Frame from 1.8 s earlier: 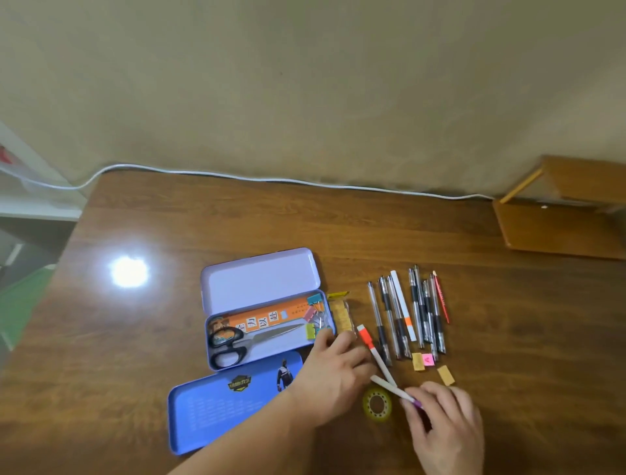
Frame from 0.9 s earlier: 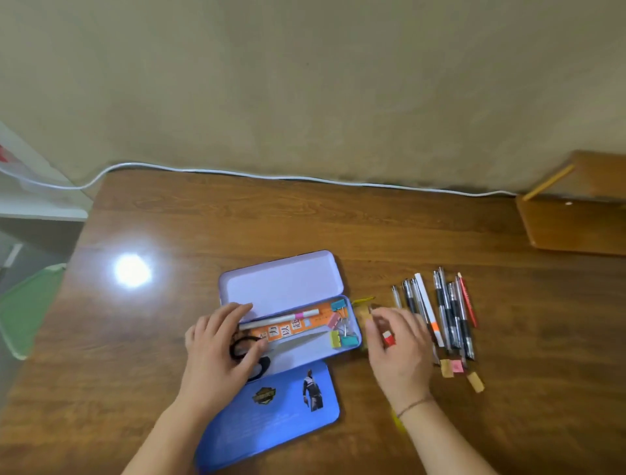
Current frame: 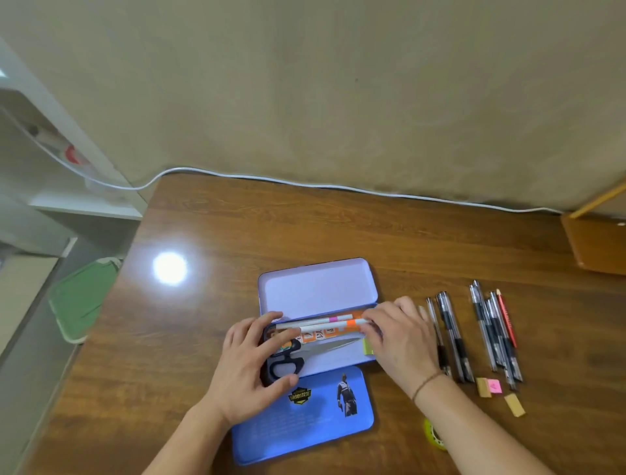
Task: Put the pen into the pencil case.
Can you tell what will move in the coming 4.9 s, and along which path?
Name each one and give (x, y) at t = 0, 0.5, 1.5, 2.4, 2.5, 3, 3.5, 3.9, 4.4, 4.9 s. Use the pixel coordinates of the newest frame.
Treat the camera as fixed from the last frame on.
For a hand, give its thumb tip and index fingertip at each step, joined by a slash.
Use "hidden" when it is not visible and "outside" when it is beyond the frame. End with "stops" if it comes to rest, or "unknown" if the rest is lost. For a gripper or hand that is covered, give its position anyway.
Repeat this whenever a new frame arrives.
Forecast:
white marker with red cap: (436, 369) (436, 369) (320, 333) (338, 328) stops
small yellow plastic packet: (402, 333) (402, 333) (402, 333) (402, 333) (402, 333) (402, 333) (428, 384) (345, 357) (336, 355) (340, 350)
left hand: (298, 372)/(300, 331) (293, 343)/(291, 314) (303, 326)/(307, 314) (321, 383)/(321, 342) (328, 417)/(327, 366) (311, 428)/(310, 392) (343, 419)/(344, 384) (345, 377)/(347, 344) (334, 380)/(336, 345) (306, 378)/(313, 359)
right hand: (363, 323)/(364, 321) (428, 339)/(428, 330) (326, 338)/(322, 328) (438, 436)/(448, 409) (433, 444)/(442, 415) (392, 357)/(401, 283) (437, 374)/(426, 376) (359, 345)/(351, 338) (346, 351)/(341, 346) (375, 397)/(377, 363)

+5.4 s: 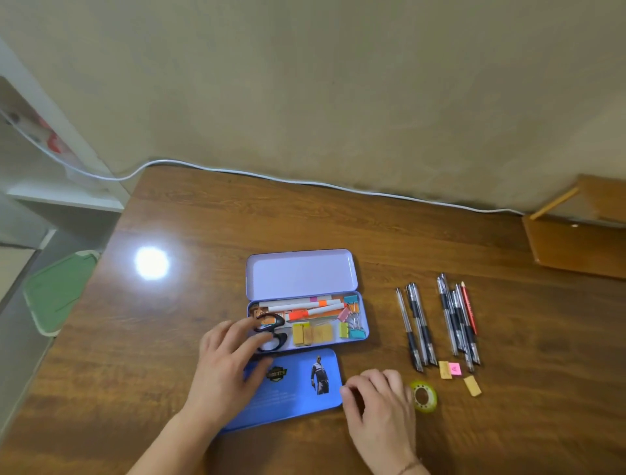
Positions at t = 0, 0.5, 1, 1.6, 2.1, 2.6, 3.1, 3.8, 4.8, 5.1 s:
blue inner tray: (281, 391) (323, 399) (331, 398) (342, 394) (345, 396) (344, 399) (339, 402) (347, 398) stops
black gel pen: (410, 330) (412, 334) (349, 374) (331, 369) stops
black gel pen: (418, 325) (418, 325) (418, 325) (418, 325) (421, 317) (375, 368) (327, 389) (326, 377) stops
black gel pen: (425, 324) (425, 324) (425, 324) (425, 324) (425, 324) (425, 324) (425, 324) (427, 329) (339, 383) (332, 383)
left hand: (266, 358)/(267, 340) (267, 376)/(262, 383) (279, 372)/(283, 369) (304, 376)/(304, 372) (305, 379)/(304, 374) (307, 379)/(307, 375) (310, 391)/(310, 380) (307, 391)/(305, 387) (311, 395)/(308, 385) (311, 395)/(307, 384)
right hand: (343, 392)/(345, 395) (404, 358)/(414, 352) (384, 385)/(380, 377) (386, 344)/(395, 330) (411, 325)/(421, 323) (387, 372)/(382, 365) (344, 383)/(344, 380) (429, 338)/(435, 336) (363, 371)/(368, 354) (443, 327)/(454, 330)

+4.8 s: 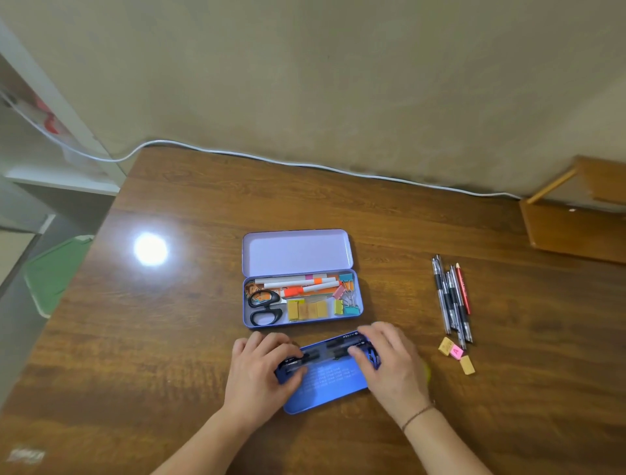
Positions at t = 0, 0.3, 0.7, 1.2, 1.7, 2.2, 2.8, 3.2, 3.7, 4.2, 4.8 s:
black gel pen: (441, 296) (442, 291) (381, 329) (327, 367) (318, 361) stops
black gel pen: (447, 293) (447, 293) (447, 293) (447, 293) (447, 293) (447, 293) (447, 293) (446, 291) (443, 291) (325, 375) (324, 365)
left hand: (303, 369)/(301, 359) (304, 368)/(300, 358) (304, 370)/(299, 358) (304, 369)/(300, 357) (306, 373)/(299, 358) (303, 374)/(302, 356) (305, 375)/(302, 356) (306, 374)/(301, 356) (304, 375)/(302, 354) (308, 383)/(301, 346) (308, 383)/(302, 350)
right hand: (356, 346)/(361, 330) (436, 306)/(447, 309) (400, 340)/(403, 337) (352, 358)/(355, 357) (355, 365)/(365, 332) (357, 368)/(369, 341) (375, 354)/(376, 342) (440, 311)/(450, 311) (455, 310)/(455, 312) (352, 368)/(351, 366) (458, 323)/(468, 322)

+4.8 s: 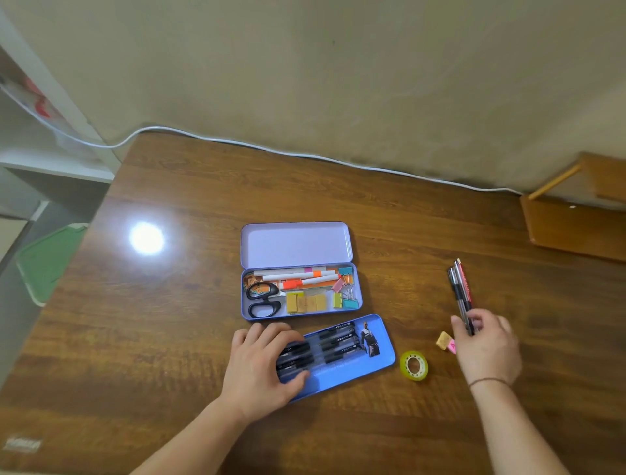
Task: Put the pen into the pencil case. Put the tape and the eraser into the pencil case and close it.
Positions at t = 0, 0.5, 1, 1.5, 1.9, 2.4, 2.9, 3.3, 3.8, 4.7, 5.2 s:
black gel pen: (461, 302) (455, 299) (320, 368) (316, 371) (316, 369) (316, 369) (316, 369) hidden hidden hidden hidden
black gel pen: (465, 292) (465, 292) (465, 292) (465, 292) (465, 292) (453, 304) (330, 377) (325, 374) (325, 374) hidden hidden
red pencil: (466, 282) (466, 282) (466, 282) (466, 282) (466, 282) (466, 282) (466, 282) (466, 282) (415, 299) (324, 383) (324, 383)
yellow-green tape roll: (414, 365) (414, 365) (414, 365) (414, 365) (414, 365) (414, 365) (414, 365) (414, 365) (414, 365) (410, 366) (370, 331)
left hand: (307, 376)/(301, 343) (303, 367)/(299, 336) (299, 393)/(301, 331) (302, 390)/(303, 332) (299, 388)/(303, 334) (301, 387)/(302, 334) (303, 382)/(302, 333) (307, 389)/(304, 333) (308, 387)/(304, 332) (314, 404)/(307, 331) (313, 401)/(307, 332)
right hand: (457, 318)/(467, 317) (460, 315)/(462, 317) (351, 364)/(347, 361) (341, 365)/(340, 363) (377, 340)/(380, 334) (467, 322)/(471, 318) (357, 369)/(353, 366) (406, 321)/(409, 310) (434, 306)/(429, 305) (394, 375)/(401, 346) (373, 351)/(370, 321)

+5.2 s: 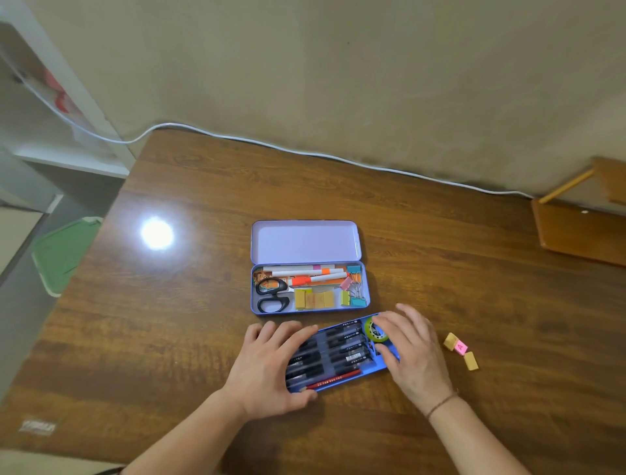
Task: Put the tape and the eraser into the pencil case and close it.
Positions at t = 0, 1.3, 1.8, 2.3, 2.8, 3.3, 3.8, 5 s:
tan eraser: (471, 361) (383, 353) (380, 352) (375, 347) stops
tan eraser: (451, 341) (451, 341) (451, 341) (451, 341) (450, 341) (413, 345) (388, 348) (392, 350)
right hand: (380, 349)/(377, 320) (391, 357)/(384, 351) (388, 370)/(390, 355) (377, 356)/(384, 350) (435, 343)/(439, 321) (415, 357)/(405, 329) (385, 375)/(380, 359) (450, 348)/(465, 330)

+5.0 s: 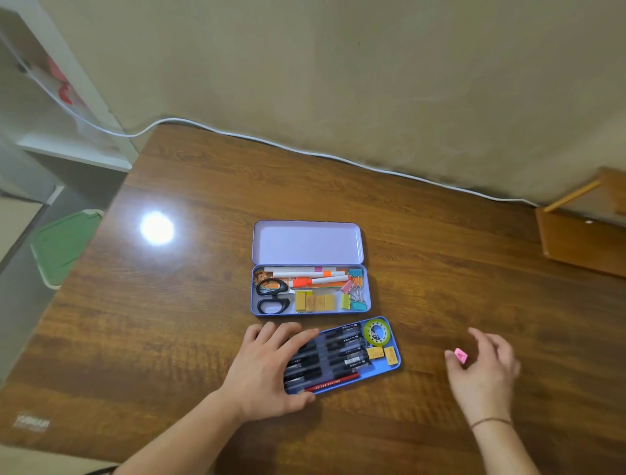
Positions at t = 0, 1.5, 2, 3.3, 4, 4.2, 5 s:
tin pencil case with hinged lid: (310, 267) (310, 267) (310, 267) (310, 268) (309, 268) (310, 269) (312, 290)
blue inner tray: (338, 357) (335, 358) (326, 317) (311, 290) (311, 291) (311, 291) hidden
pink eraser: (461, 356) (350, 305) (350, 305) (350, 305) (350, 305) (350, 305) hidden
left hand: (317, 400)/(315, 332) (314, 405)/(311, 331) (293, 353)/(292, 277) (257, 266)/(254, 271) (248, 299)/(258, 284) (238, 251)/(241, 250) (276, 310)/(270, 290)
right hand: (450, 355)/(465, 337) (397, 353)/(396, 343) (396, 319)/(391, 324) (364, 259)/(367, 279) (372, 297)/(365, 292) (374, 253)/(375, 244) (352, 321)/(355, 302)

